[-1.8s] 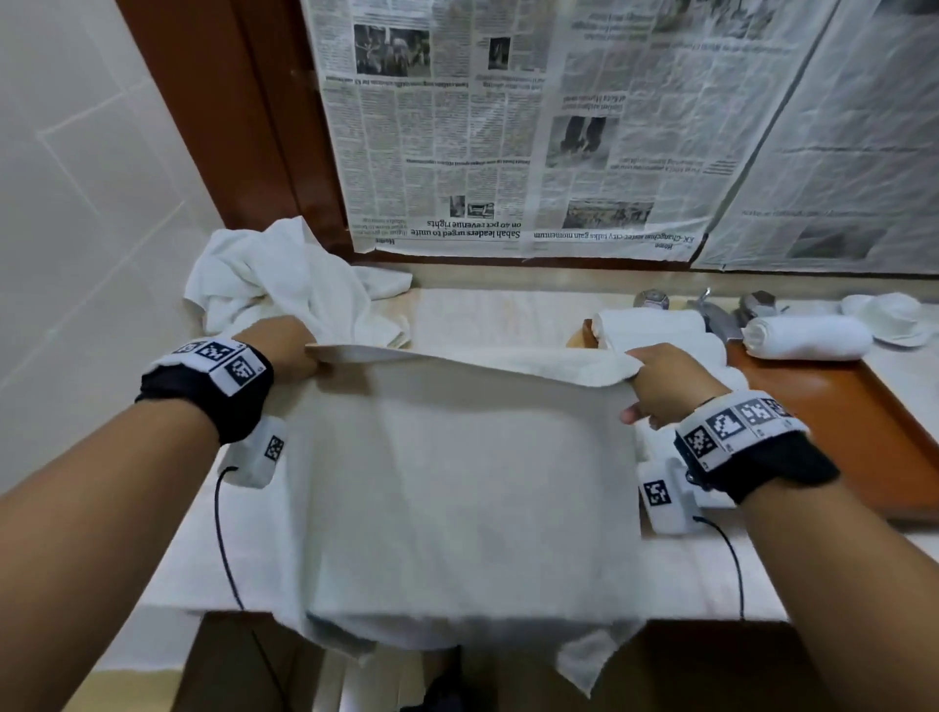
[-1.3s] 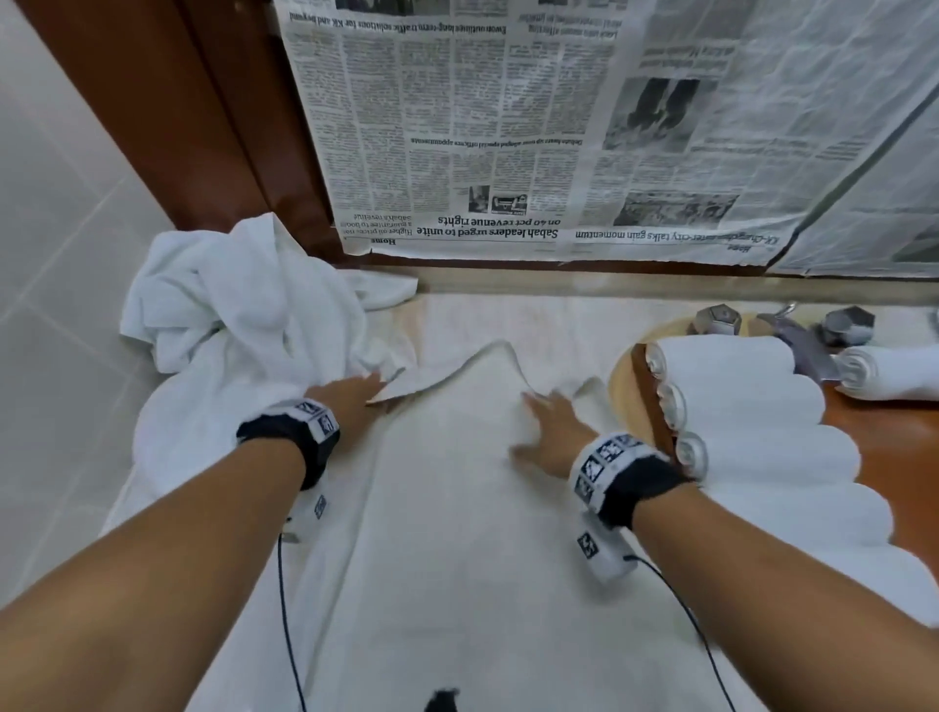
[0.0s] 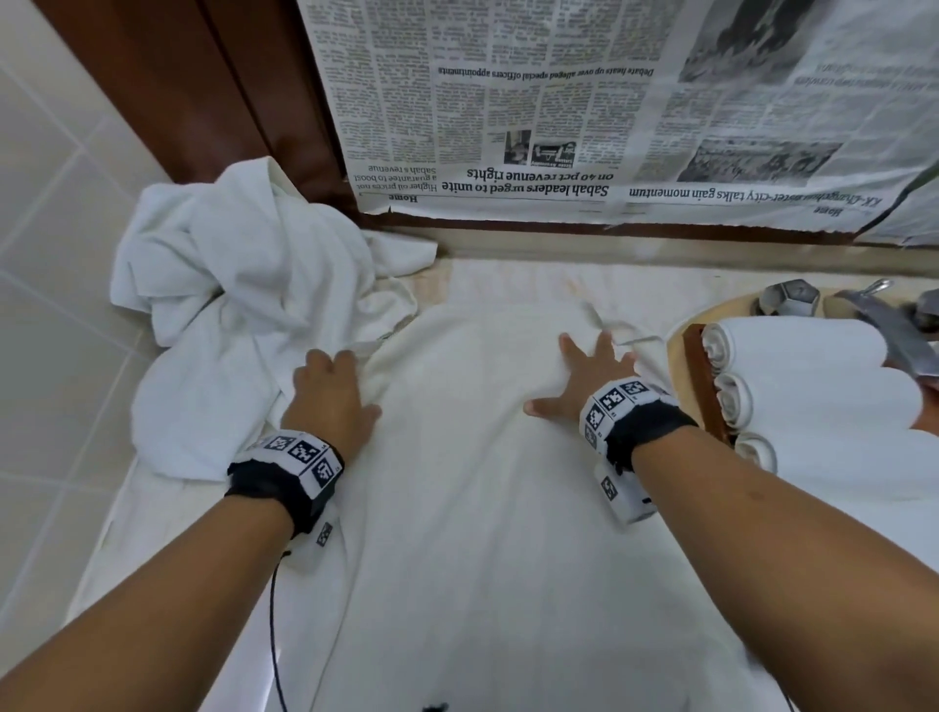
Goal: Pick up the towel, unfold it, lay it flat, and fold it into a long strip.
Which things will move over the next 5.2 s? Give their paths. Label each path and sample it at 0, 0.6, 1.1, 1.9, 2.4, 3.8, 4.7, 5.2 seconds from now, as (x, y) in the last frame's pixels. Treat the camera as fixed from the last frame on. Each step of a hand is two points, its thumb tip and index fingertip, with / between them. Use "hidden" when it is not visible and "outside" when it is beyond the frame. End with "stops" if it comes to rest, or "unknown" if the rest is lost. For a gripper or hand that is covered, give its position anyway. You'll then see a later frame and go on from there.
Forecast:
large off-white towel: (491, 506) (482, 617) (425, 612) (153, 169) (203, 194) stops
white hand towel: (202, 408) (202, 408) (202, 408) (202, 408) (189, 353) (513, 448) (484, 660) outside
left hand: (379, 409)/(349, 374) (485, 618)/(445, 525) outside/(345, 626) (239, 468)/(189, 402) outside (371, 356)/(382, 339) outside unknown
right hand: (524, 407)/(567, 341) (500, 573)/(505, 563) outside/(375, 687) (195, 250)/(158, 150) (278, 427)/(290, 297) (522, 530)/(551, 485) outside unknown

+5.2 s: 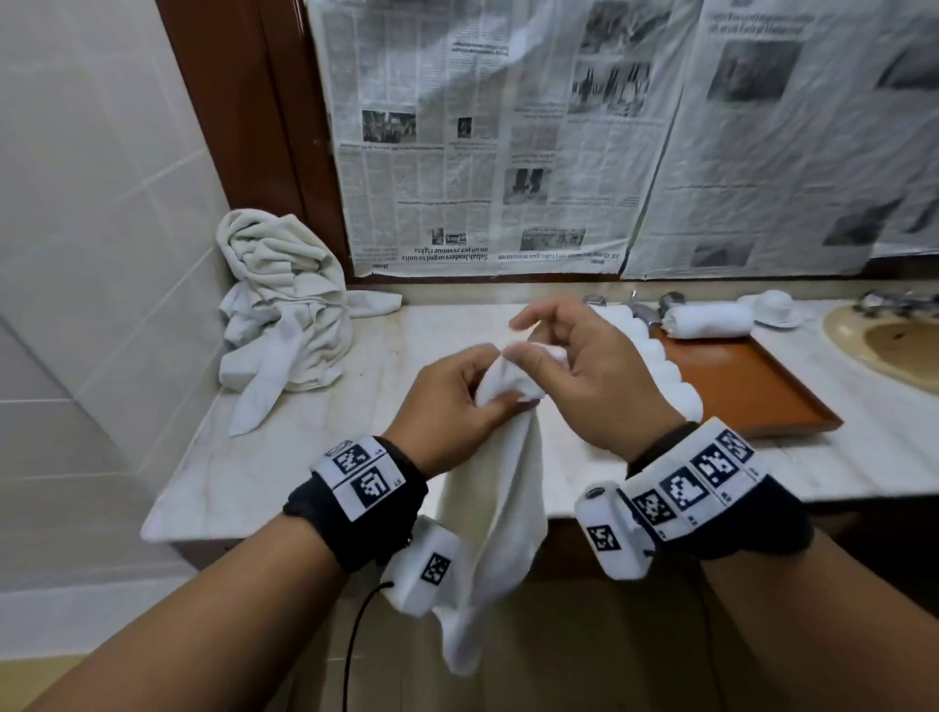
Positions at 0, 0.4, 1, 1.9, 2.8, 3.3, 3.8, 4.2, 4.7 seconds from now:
white hand towel: (496, 499) (488, 497) (438, 492) (449, 448) stops
left hand: (532, 390)/(514, 376) (485, 352)/(484, 353) (323, 408)/(326, 430) (405, 312)/(377, 283) (414, 341)/(401, 322) (424, 343)/(416, 326) (396, 335)/(375, 319) (399, 333)/(380, 327) (385, 347)/(367, 332)
right hand: (508, 347)/(514, 326) (489, 448)/(487, 442) (572, 453)/(589, 463) (474, 314)/(481, 299) (444, 336)/(442, 317) (447, 343)/(452, 322) (462, 329)/(475, 314) (464, 340)/(476, 325) (471, 352)/(484, 333)

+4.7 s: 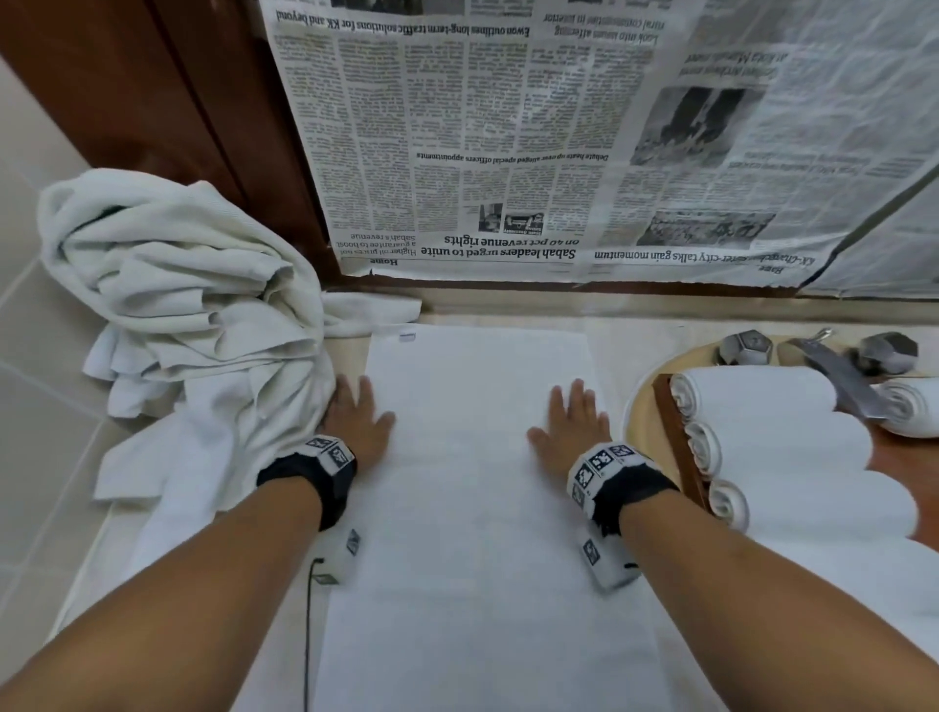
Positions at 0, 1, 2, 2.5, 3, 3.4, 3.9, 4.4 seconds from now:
left hand: (391, 412)/(363, 375) (475, 535)/(456, 478) outside/(422, 667) outside/(307, 681) outside (401, 675)/(371, 590) (398, 528)/(365, 472) (442, 435)/(434, 387)
right hand: (533, 430)/(555, 387) (491, 558)/(508, 492) outside/(597, 649) outside/(665, 684) outside/(649, 657) (572, 673)/(594, 596) (562, 554)/(589, 493) (496, 440)/(507, 397)

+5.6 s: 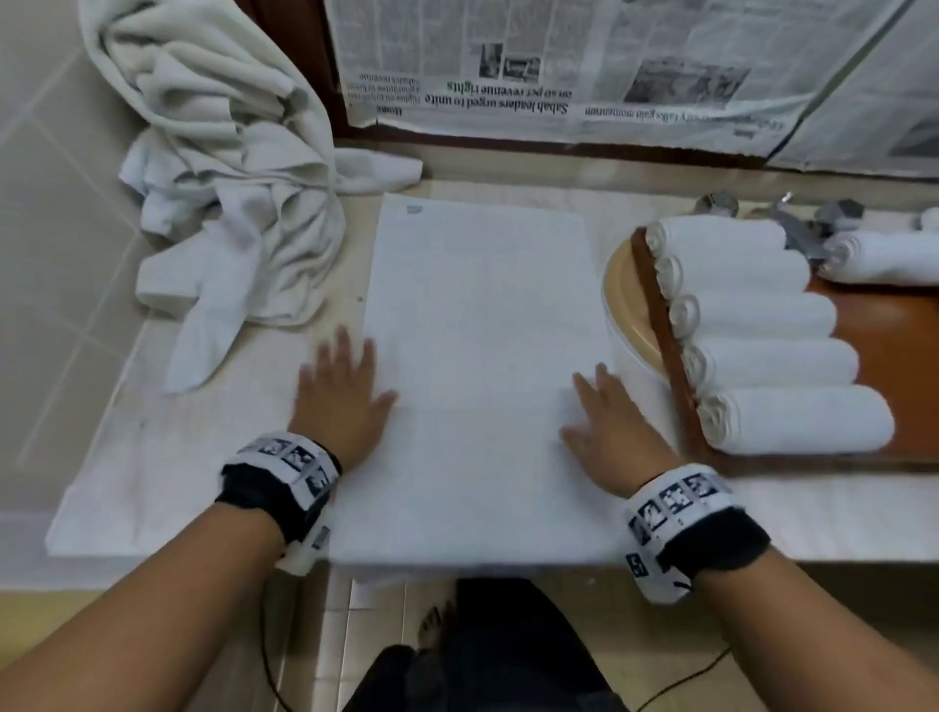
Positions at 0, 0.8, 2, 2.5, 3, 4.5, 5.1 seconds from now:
white hand towel: (481, 382) (481, 382) (481, 382) (481, 382) (481, 382) (481, 382) (499, 418)
left hand: (398, 396)/(375, 347) (396, 500)/(362, 445) (455, 523)/(436, 462) (456, 513)/(437, 440) (454, 457)/(438, 397) (378, 494)/(362, 446) (364, 513)/(360, 493)
right hand: (560, 434)/(573, 380) (595, 530)/(619, 471) (545, 551)/(545, 481) (537, 513)/(548, 451) (539, 442)/(552, 388) (608, 509)/(639, 502) (608, 492)/(610, 472)

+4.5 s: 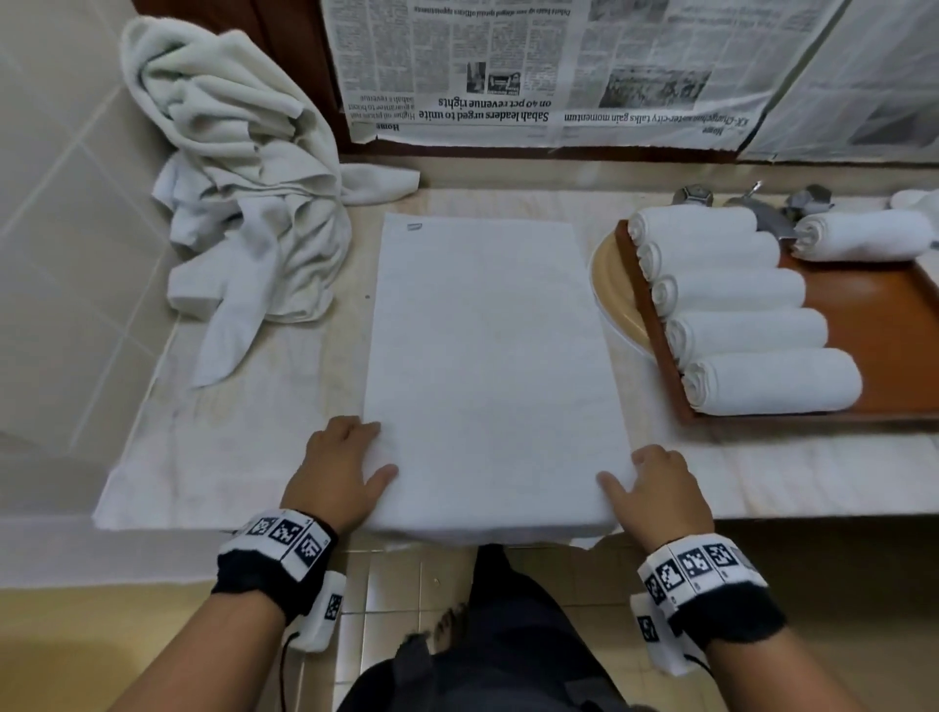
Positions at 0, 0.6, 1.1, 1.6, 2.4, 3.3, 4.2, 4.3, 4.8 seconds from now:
white hand towel: (489, 374) (498, 402) (448, 414) (466, 398) (452, 414) stops
left hand: (390, 465)/(374, 425) (378, 480)/(373, 465) (394, 431)/(392, 469) (425, 374)/(398, 376) (379, 374)/(378, 398) (405, 404)/(377, 408) (415, 477)/(408, 438) (425, 465)/(401, 412) (454, 456)/(426, 398)
right hand: (603, 471)/(631, 465) (600, 451)/(602, 436) (454, 473)/(447, 437) (490, 341)/(482, 315) (424, 274)/(432, 273) (436, 364)/(426, 314) (428, 371)/(410, 316) (428, 374)/(406, 323) (438, 281)/(426, 239)

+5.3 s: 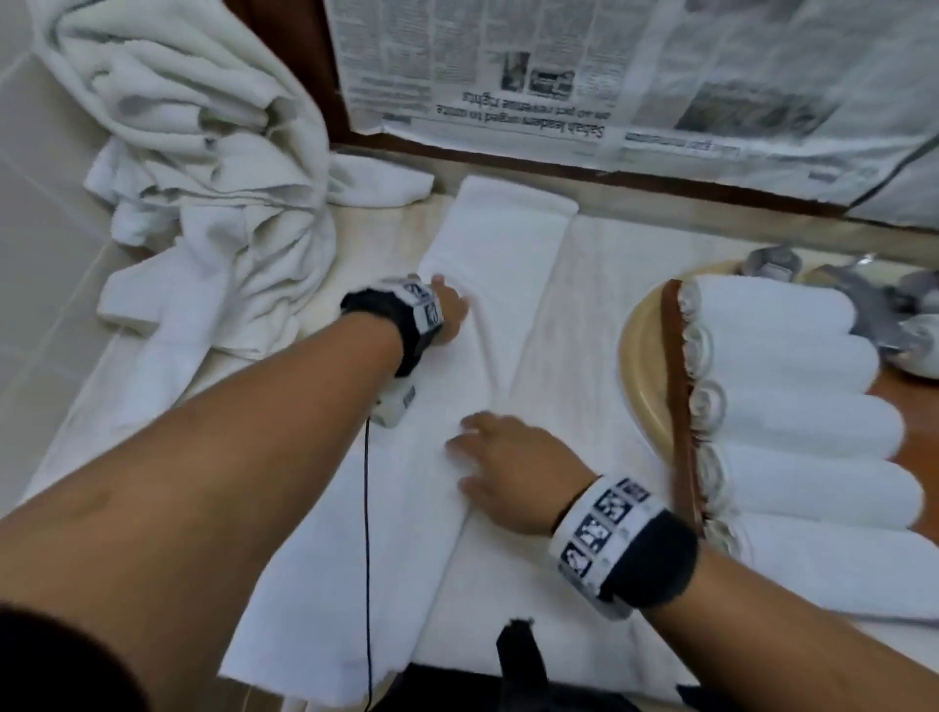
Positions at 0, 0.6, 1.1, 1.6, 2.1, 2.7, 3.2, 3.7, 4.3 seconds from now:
white hand towel: (425, 426) (462, 376) (473, 364) (462, 398) (463, 403) (458, 409) (473, 485) (487, 433) (487, 418)
left hand: (459, 310)/(457, 293) (364, 585)/(387, 548) (402, 541)/(422, 486) (391, 679)/(384, 627) (360, 631)/(327, 544) (349, 671)/(364, 641) outside (438, 532)/(420, 511) (437, 458)/(430, 458)
right hand: (464, 473)/(452, 437) (504, 358)/(512, 336) (428, 583)/(470, 492) (446, 655)/(454, 628) (483, 680)/(436, 630) (486, 685)/(451, 646) outside (524, 533)/(546, 556) (535, 473)/(547, 482)

